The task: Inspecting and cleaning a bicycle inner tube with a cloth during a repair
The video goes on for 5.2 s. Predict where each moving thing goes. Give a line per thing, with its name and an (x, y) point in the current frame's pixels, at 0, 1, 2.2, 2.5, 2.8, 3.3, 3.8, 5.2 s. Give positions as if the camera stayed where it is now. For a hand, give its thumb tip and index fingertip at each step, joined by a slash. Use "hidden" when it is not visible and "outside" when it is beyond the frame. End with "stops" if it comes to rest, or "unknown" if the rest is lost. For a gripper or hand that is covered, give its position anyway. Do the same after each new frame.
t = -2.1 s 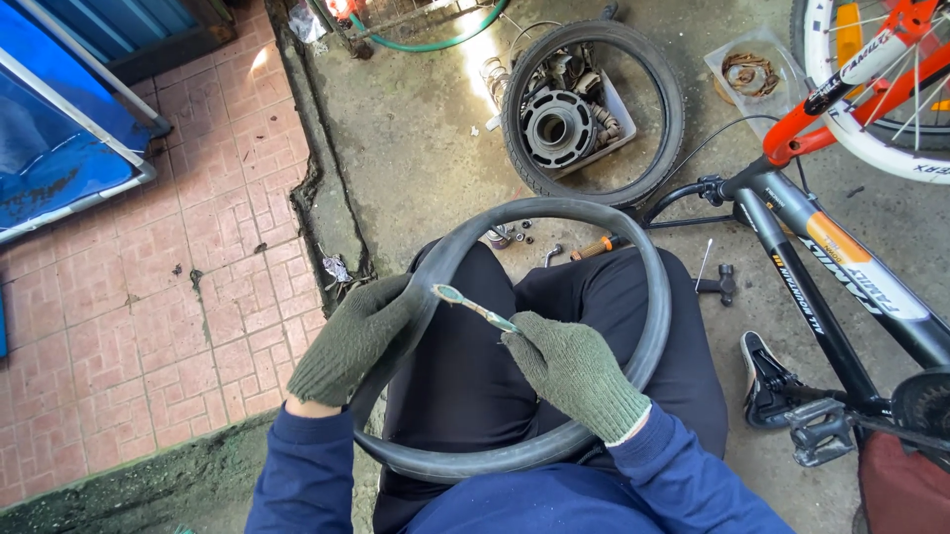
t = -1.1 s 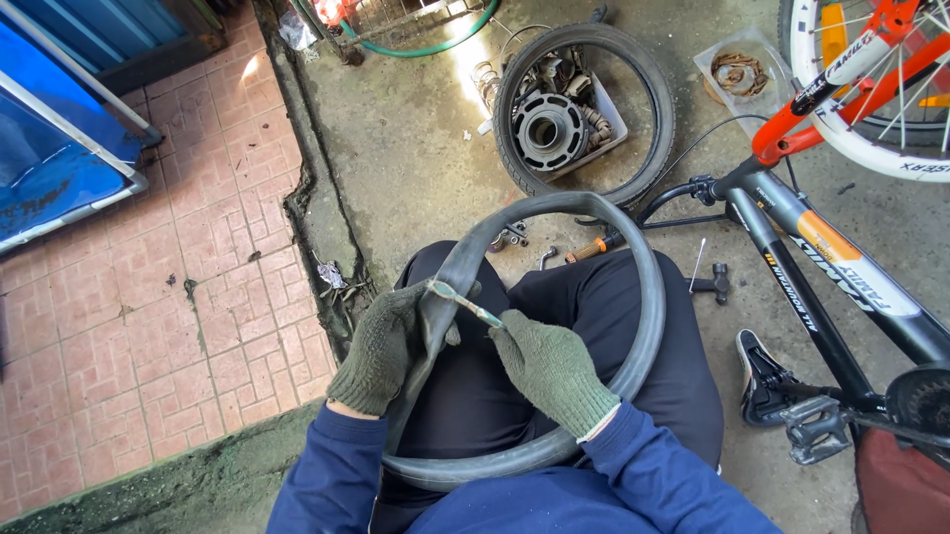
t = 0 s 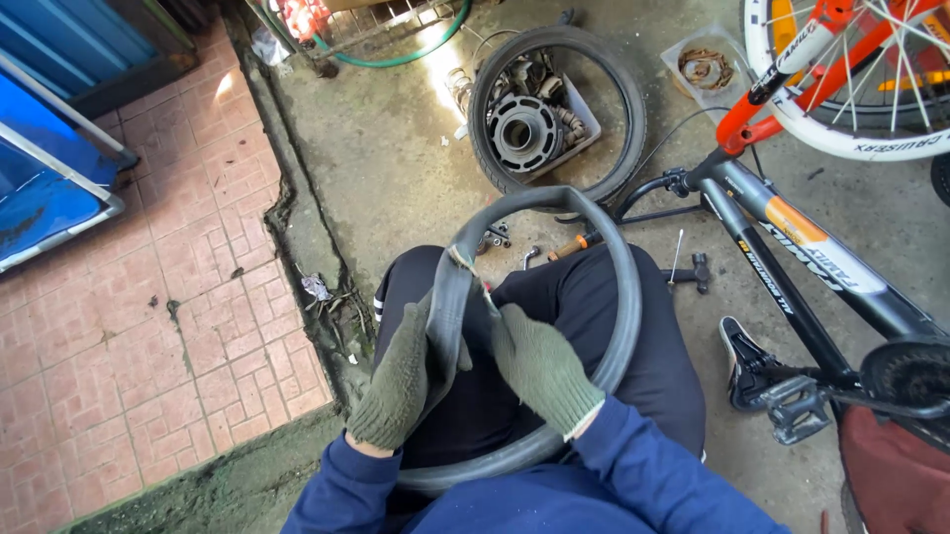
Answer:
gray bicycle inner tube: (450, 289) (435, 304) (436, 284) (460, 278) (460, 280) (474, 292) (444, 270) (463, 294)
old toothbrush: (479, 286) (467, 307) (465, 316) (491, 278) (487, 287) (491, 279) (466, 340) (494, 271)
left hand: (410, 305)/(460, 309) (397, 300)/(450, 285) (398, 301)/(449, 267) (427, 310)/(456, 272) (429, 307)/(457, 271) (434, 305)/(474, 265) (379, 291)/(454, 250) (415, 308)/(474, 266)
right hand: (494, 341)/(504, 341) (486, 359)/(496, 357) (480, 363)/(492, 366) (507, 343)/(517, 313) (501, 348)/(512, 350) (505, 337)/(511, 342) (488, 374)/(500, 378) (505, 336)/(514, 337)

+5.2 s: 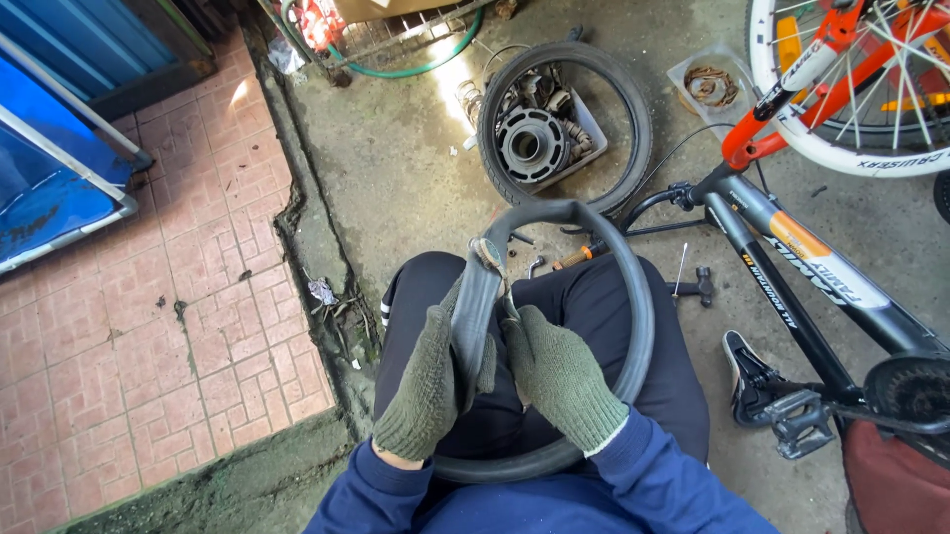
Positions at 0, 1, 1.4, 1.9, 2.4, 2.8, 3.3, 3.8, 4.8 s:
gray bicycle inner tube: (473, 297) (461, 272) (448, 261) (503, 266) (472, 267) (410, 272) (428, 244) (456, 268) (470, 267)
old toothbrush: (500, 277) (474, 333) (470, 341) (576, 226) (548, 223) (481, 289) (487, 293) (461, 316) (475, 304)
left hand: (428, 308)/(483, 270) (409, 305)/(459, 269) (404, 293)/(445, 257) (473, 324)/(472, 264) (435, 319)/(439, 263) (375, 322)/(379, 298) (420, 266)/(391, 244) (428, 318)/(424, 288) (435, 331)/(442, 286)
right hand: (510, 341)/(518, 343) (491, 378)/(496, 377) (488, 392)/(489, 385) (600, 245)/(548, 237) (542, 277)/(537, 261) (502, 336)/(506, 323) (511, 332)/(511, 320) (489, 346)/(496, 341) (502, 335)/(512, 342)

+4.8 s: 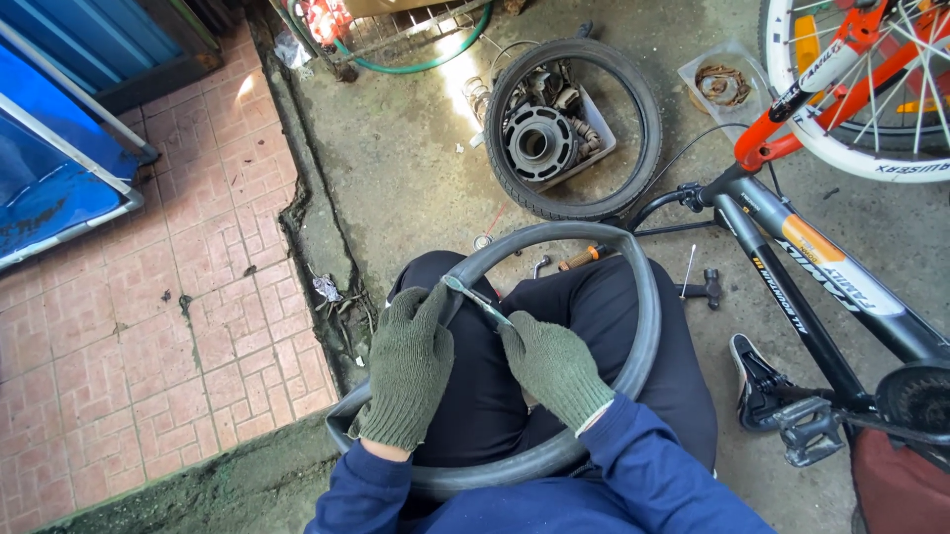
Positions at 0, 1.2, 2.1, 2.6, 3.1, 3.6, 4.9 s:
gray bicycle inner tube: (475, 264) (511, 248) (507, 239) (517, 237) (533, 223) (659, 323) (664, 245)
old toothbrush: (479, 301) (505, 284) (606, 242) (632, 274) (662, 297) (710, 317) (629, 301)
left hand: (438, 329)/(446, 283) (468, 297)/(475, 268) (445, 277)/(462, 253) (426, 246)/(443, 221) (491, 274)/(504, 234) (640, 413)/(645, 388) (638, 347)/(664, 315)
right hand: (506, 333)/(517, 340) (529, 319)/(535, 333) (622, 267)/(629, 281) (650, 315)/(664, 310) (680, 342)/(678, 350) (714, 367)/(700, 370) (644, 336)/(635, 339)

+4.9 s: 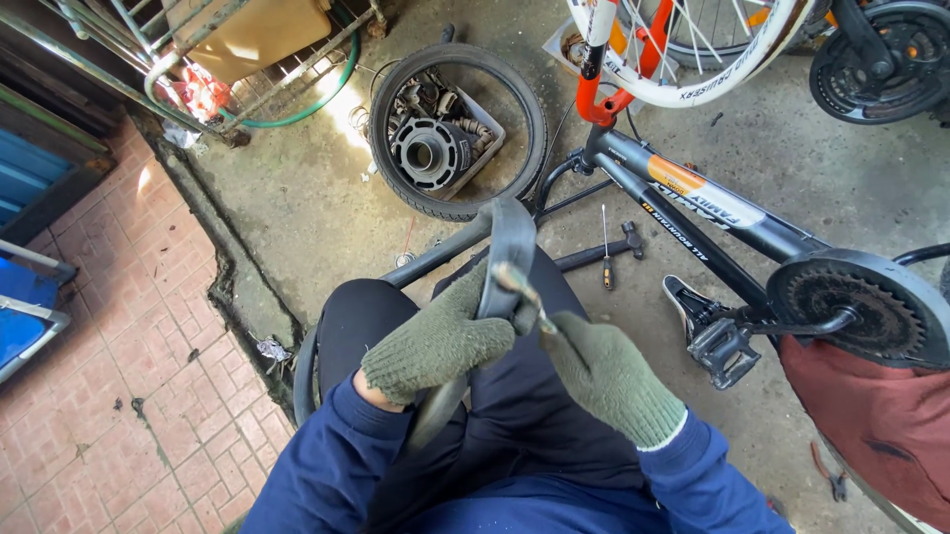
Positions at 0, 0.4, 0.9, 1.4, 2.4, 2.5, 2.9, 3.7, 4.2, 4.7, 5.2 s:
gray bicycle inner tube: (511, 245) (506, 233) (510, 320) (531, 325) (538, 271) (545, 312) (550, 305) (478, 143) outside (399, 214) (454, 170)
old toothbrush: (528, 297) (523, 279) (547, 289) (563, 311) (544, 334) (563, 303) (582, 300) (639, 222) (597, 177) (686, 203) (612, 252)
left hand: (509, 346)/(532, 308) (493, 343)/(522, 313) (502, 401)/(533, 369) (517, 407)/(552, 361) (540, 381)/(553, 348) (551, 395)/(563, 361) (548, 373)/(558, 359) (475, 215)/(501, 154) (256, 169)/(300, 85) (388, 255)/(433, 211) (448, 216)/(480, 191)
right hand: (546, 327)/(547, 330) (544, 321)/(544, 312) (559, 355)/(556, 344) (570, 383)/(562, 381) (556, 388)/(551, 388) (569, 366)/(563, 366) (579, 367)/(567, 365) (613, 274)/(605, 271) (561, 208)/(578, 204) (672, 247)/(678, 241) (630, 280)/(622, 269)

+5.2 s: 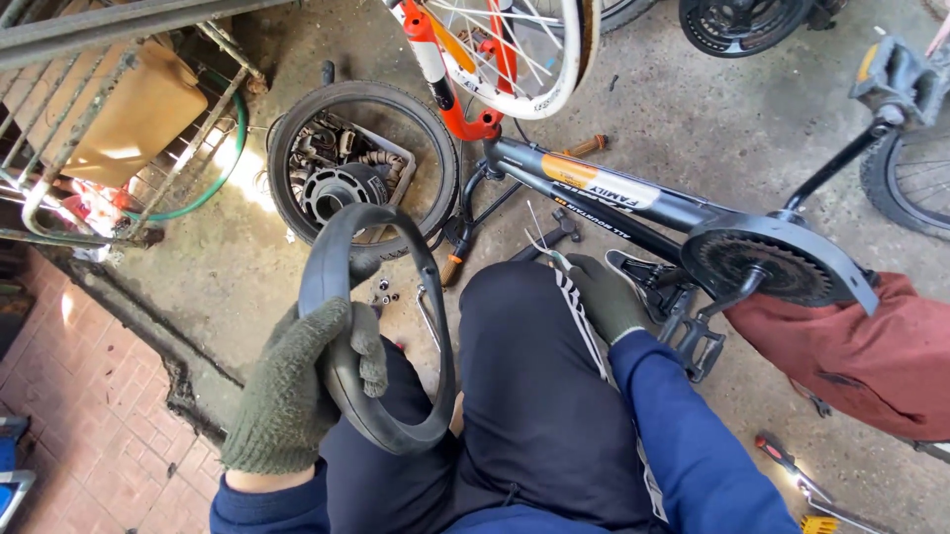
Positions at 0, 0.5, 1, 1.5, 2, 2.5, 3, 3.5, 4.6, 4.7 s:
gray bicycle inner tube: (330, 260) (375, 258) (424, 261) (454, 267) (439, 249) (494, 209) (635, 283) (698, 223) (355, 186) (434, 463)
old toothbrush: (549, 252) (518, 247) (522, 241) (522, 241) (522, 241) (522, 241) hidden hidden hidden hidden
reddish cloth: (852, 353) (852, 353) (852, 353) (857, 348) (849, 349) (859, 337) outside (941, 282) (538, 183) (417, 271)
left hand: (334, 310)/(367, 267) (368, 297)/(401, 266) (438, 325)/(464, 286) (453, 329)/(438, 232) (413, 286)/(414, 235) (422, 281)/(420, 211) (582, 338)/(612, 252) (640, 248)/(685, 190) (342, 257)/(335, 180) (369, 316)/(360, 268)
right hand: (573, 275)/(565, 264) (531, 265)/(535, 267) (601, 344)/(598, 306) (878, 323)/(886, 324) (872, 324)/(914, 304) (923, 298)/(942, 290) outside outside (659, 138)/(654, 139) (479, 237)/(467, 211)

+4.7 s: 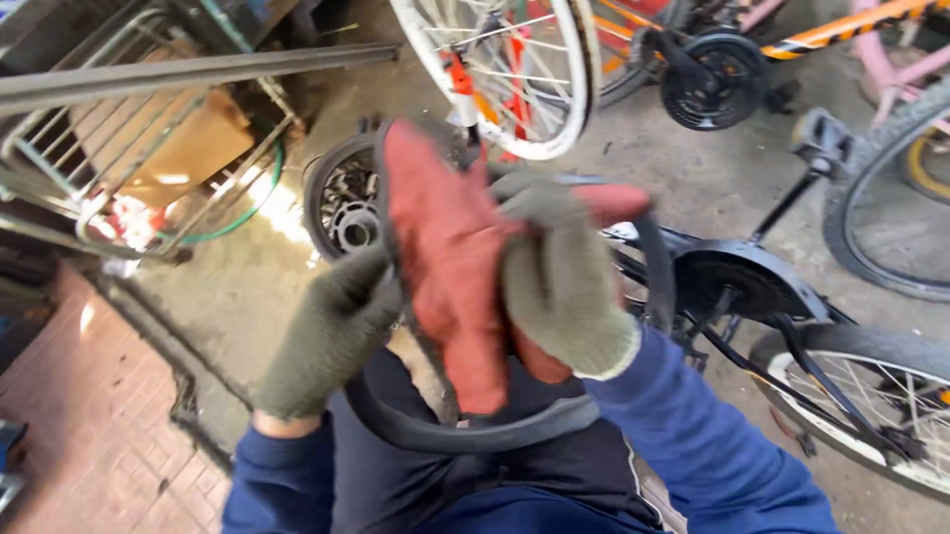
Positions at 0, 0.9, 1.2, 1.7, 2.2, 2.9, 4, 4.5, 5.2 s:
gray bicycle inner tube: (445, 438) (400, 328) (427, 436) (419, 426) (347, 322) (318, 290) (457, 271) (476, 268) (279, 347)
reddish cloth: (460, 260) (472, 284) (412, 297) (396, 349) (474, 293) (479, 284) (433, 327) (421, 344) (478, 328)
left hand: (407, 297)/(405, 255) (501, 309)/(507, 307) (363, 374)/(343, 282) (334, 346)/(370, 314) (317, 369)/(295, 271) (271, 315)/(245, 228) (393, 346)/(382, 270) (399, 360)/(383, 279) (401, 384)/(397, 295)
right hand: (518, 237)/(513, 212) (480, 298)/(471, 260) (467, 323)/(444, 281) (449, 339)/(421, 306) (520, 311)/(501, 261) (511, 299)/(508, 264) (471, 343)/(441, 291) (446, 354)/(415, 298) (508, 346)/(491, 302)

